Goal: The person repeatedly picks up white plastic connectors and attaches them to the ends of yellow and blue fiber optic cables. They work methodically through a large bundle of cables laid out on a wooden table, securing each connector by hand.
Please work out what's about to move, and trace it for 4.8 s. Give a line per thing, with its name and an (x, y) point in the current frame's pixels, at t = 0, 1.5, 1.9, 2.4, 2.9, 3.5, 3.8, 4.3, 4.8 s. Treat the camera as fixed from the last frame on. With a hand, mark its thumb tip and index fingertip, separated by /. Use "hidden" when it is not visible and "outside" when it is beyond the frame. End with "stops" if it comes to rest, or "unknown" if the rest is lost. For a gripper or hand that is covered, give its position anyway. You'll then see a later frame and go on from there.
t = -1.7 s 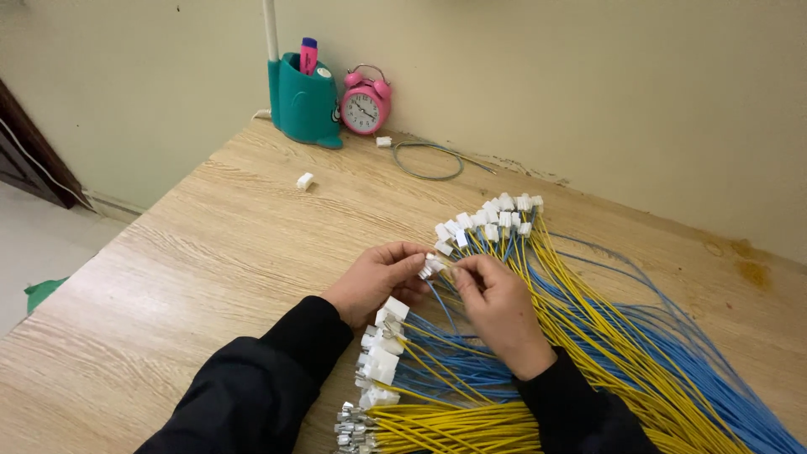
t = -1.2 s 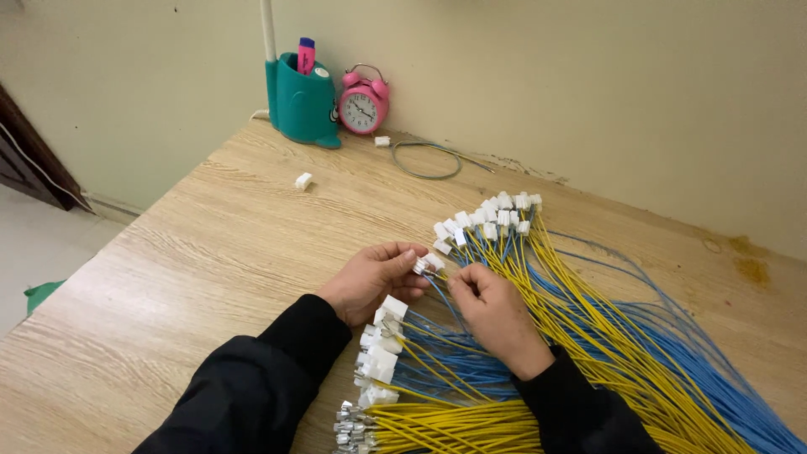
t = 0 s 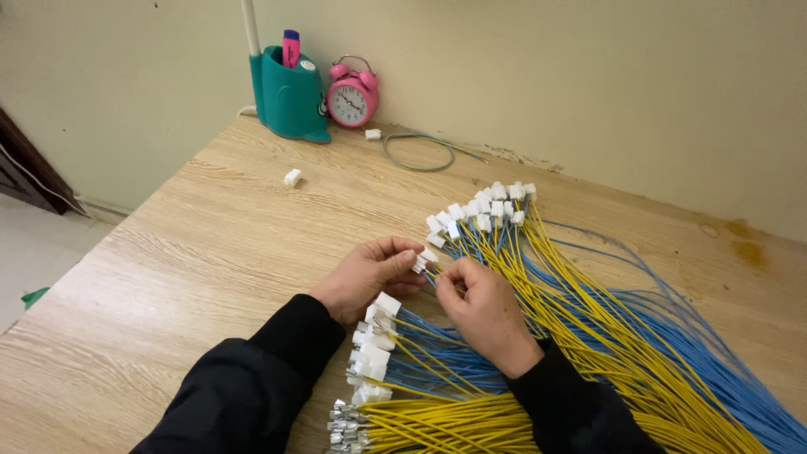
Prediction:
white connector with blue wire: (425, 261) (438, 238) (432, 243) stops
yellow wire: (440, 274) (455, 256) hidden hidden hidden hidden hidden hidden hidden
yellow wire: hidden hidden hidden hidden hidden hidden (409, 324) (427, 279) (444, 271)
left hand: (414, 257)/(420, 251) (408, 248)/(417, 243) (408, 247)/(418, 244) (407, 242)/(420, 246) (397, 232)/(421, 245) (412, 253)/(420, 249) stops
right hand: (440, 281)/(443, 286) (461, 261)/(454, 253) (450, 273)/(446, 268) (422, 313)/(421, 319) (445, 287)/(439, 298) (438, 297)/(434, 292) (413, 332)/(413, 331) (439, 288)/(429, 289) (455, 277)/(452, 283)

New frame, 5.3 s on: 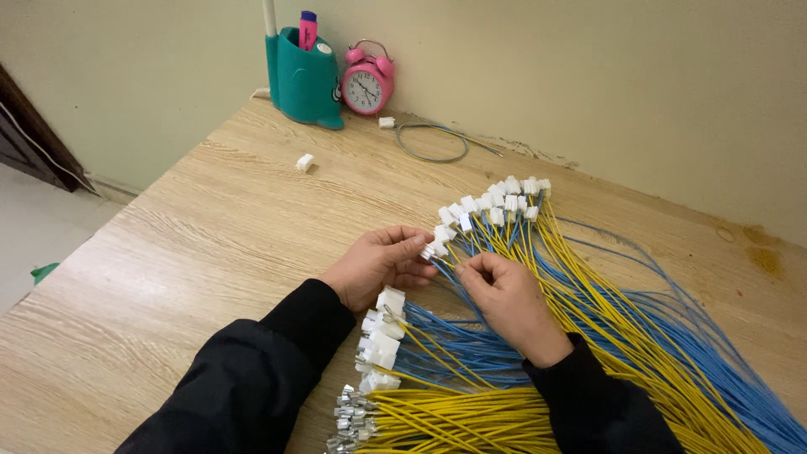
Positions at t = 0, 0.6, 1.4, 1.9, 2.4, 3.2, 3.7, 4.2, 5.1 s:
white connector with blue wire: hidden hidden hidden hidden hidden hidden (419, 255) (425, 253) (436, 240)
left hand: (424, 240)/(431, 242) (428, 248)/(435, 244) (430, 252)/(435, 246) (432, 256)/(436, 250) (424, 239)/(427, 228) (417, 233)/(420, 219) (411, 221)/(434, 235) (423, 234)/(438, 237) (425, 241)/(437, 233)
right hand: (462, 272)/(461, 281) (456, 275)/(458, 285) (452, 273)/(449, 281) (451, 270)/(448, 277) (448, 268)/(439, 263) (436, 321)/(438, 320) (455, 295)/(453, 301) (456, 288)/(450, 303) (462, 278)/(461, 301)

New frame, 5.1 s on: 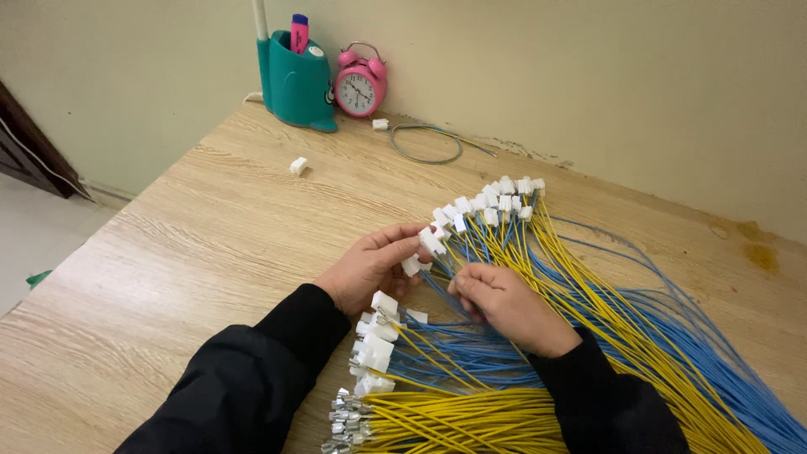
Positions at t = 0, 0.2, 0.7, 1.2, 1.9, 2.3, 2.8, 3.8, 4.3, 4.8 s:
yellow wire: (416, 333) (416, 333) (417, 334) (423, 304) (455, 263) (450, 265) stops
left hand: (419, 242)/(431, 234) (421, 245)/(431, 236) (420, 240)/(422, 244) (422, 242)/(422, 246) (423, 243)/(426, 243) (422, 240)/(427, 245) (422, 240)/(427, 252) (421, 241)/(432, 237) stops
right hand: (456, 278)/(456, 302) (453, 280)/(455, 304) (423, 341)/(428, 341) (430, 319)/(433, 320) (463, 266)/(461, 283) (462, 268)/(457, 271) (459, 266)/(455, 279) stops

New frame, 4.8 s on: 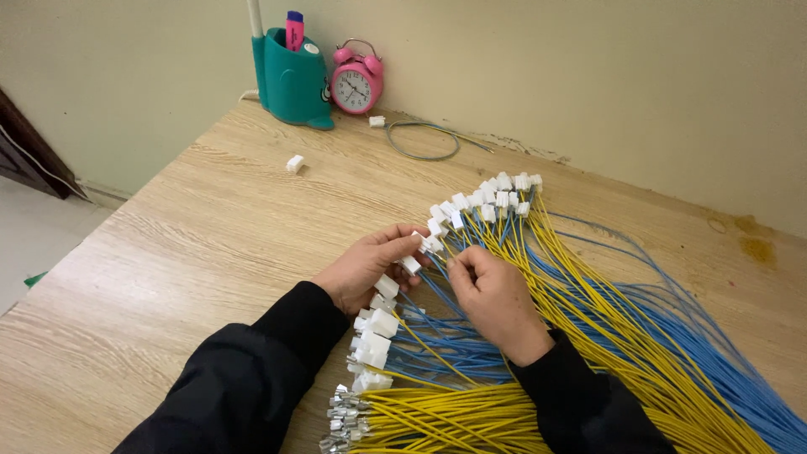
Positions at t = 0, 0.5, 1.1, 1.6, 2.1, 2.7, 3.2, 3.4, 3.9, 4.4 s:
white connector with blue wire: (427, 245) (428, 245) (430, 246) (429, 247) (430, 245) (431, 250) (432, 251) (432, 254) (459, 238) (444, 246)
yellow wire: (444, 262) (442, 262) (443, 261) (443, 263) (443, 262) (440, 262) (438, 261) (441, 261) (467, 255) hidden
left hand: (420, 240)/(430, 234) (420, 240)/(430, 240) (419, 241)/(428, 237) (418, 242)/(427, 238) (420, 241)/(426, 238) (426, 248)/(428, 244) (428, 252)/(428, 246) (430, 255)/(430, 250) (411, 228)/(420, 241) (410, 227)/(421, 245)
right hand: (453, 260)/(453, 275) (452, 262)/(452, 274) (451, 262)/(456, 277) (453, 264)/(452, 278) (451, 263)/(454, 277) (446, 263)/(447, 276) (443, 263)/(443, 275) (442, 264)/(442, 275) (467, 258)/(472, 258) (434, 283)/(435, 282)

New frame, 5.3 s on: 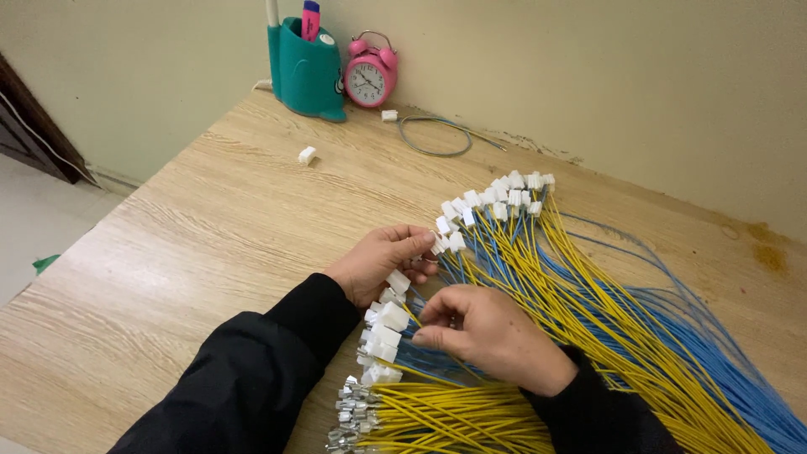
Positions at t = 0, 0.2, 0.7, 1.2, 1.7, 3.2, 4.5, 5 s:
yellow wire: (419, 323) (423, 305) (456, 259) (460, 260) (460, 263) (452, 263) stops
right hand: (413, 340)/(424, 332) (423, 318)/(429, 321) (462, 263)/(456, 268) (465, 266)/(467, 267) (465, 270)/(468, 272) (456, 266)/(457, 273) stops

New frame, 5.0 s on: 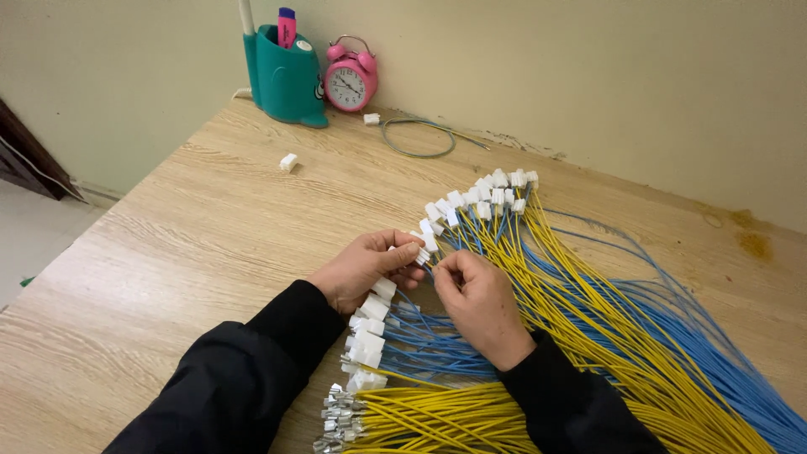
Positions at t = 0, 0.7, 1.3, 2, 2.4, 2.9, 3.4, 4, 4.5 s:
white connector with blue wire: (422, 255) (423, 255) (463, 237) (445, 241) stops
yellow wire: (434, 267) (435, 267) (472, 255) hidden hidden hidden hidden hidden hidden
small bunch of yellow wires: hidden hidden (428, 403) (428, 403) (428, 403) (407, 403) (430, 401) (452, 407) (442, 345)
right hand: (439, 271)/(441, 278) (438, 268)/(437, 273) (469, 258)/(476, 252) (415, 383)/(423, 383) (441, 405)/(453, 391) (419, 421)/(427, 412) (461, 405)/(458, 382) (468, 424)/(469, 404) (455, 359)/(458, 364)

